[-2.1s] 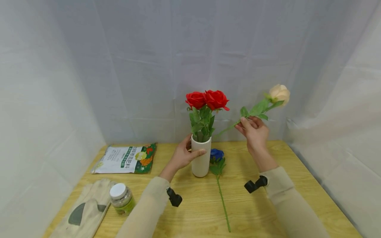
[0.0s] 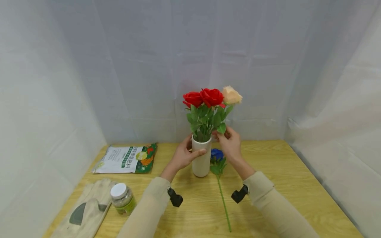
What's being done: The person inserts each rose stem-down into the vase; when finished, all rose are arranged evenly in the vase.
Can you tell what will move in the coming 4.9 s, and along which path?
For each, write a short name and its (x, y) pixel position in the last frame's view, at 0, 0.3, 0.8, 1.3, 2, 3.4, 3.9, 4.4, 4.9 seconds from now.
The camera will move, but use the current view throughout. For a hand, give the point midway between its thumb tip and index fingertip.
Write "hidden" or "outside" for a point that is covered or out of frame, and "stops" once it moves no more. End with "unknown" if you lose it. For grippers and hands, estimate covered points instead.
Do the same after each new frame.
peach rose: (231, 97) (231, 97) (228, 102) (228, 103) (219, 114) (216, 118) stops
right hand: (210, 128) (212, 124) (210, 126) (210, 126) (203, 134) (206, 134) (215, 142) (213, 161) (214, 170)

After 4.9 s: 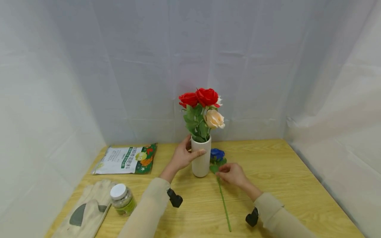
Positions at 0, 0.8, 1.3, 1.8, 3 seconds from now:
blue rose: (217, 155) (219, 154) (221, 148) (245, 123) (296, 103)
right hand: (212, 170) (214, 175) (218, 167) (230, 143) (252, 113)

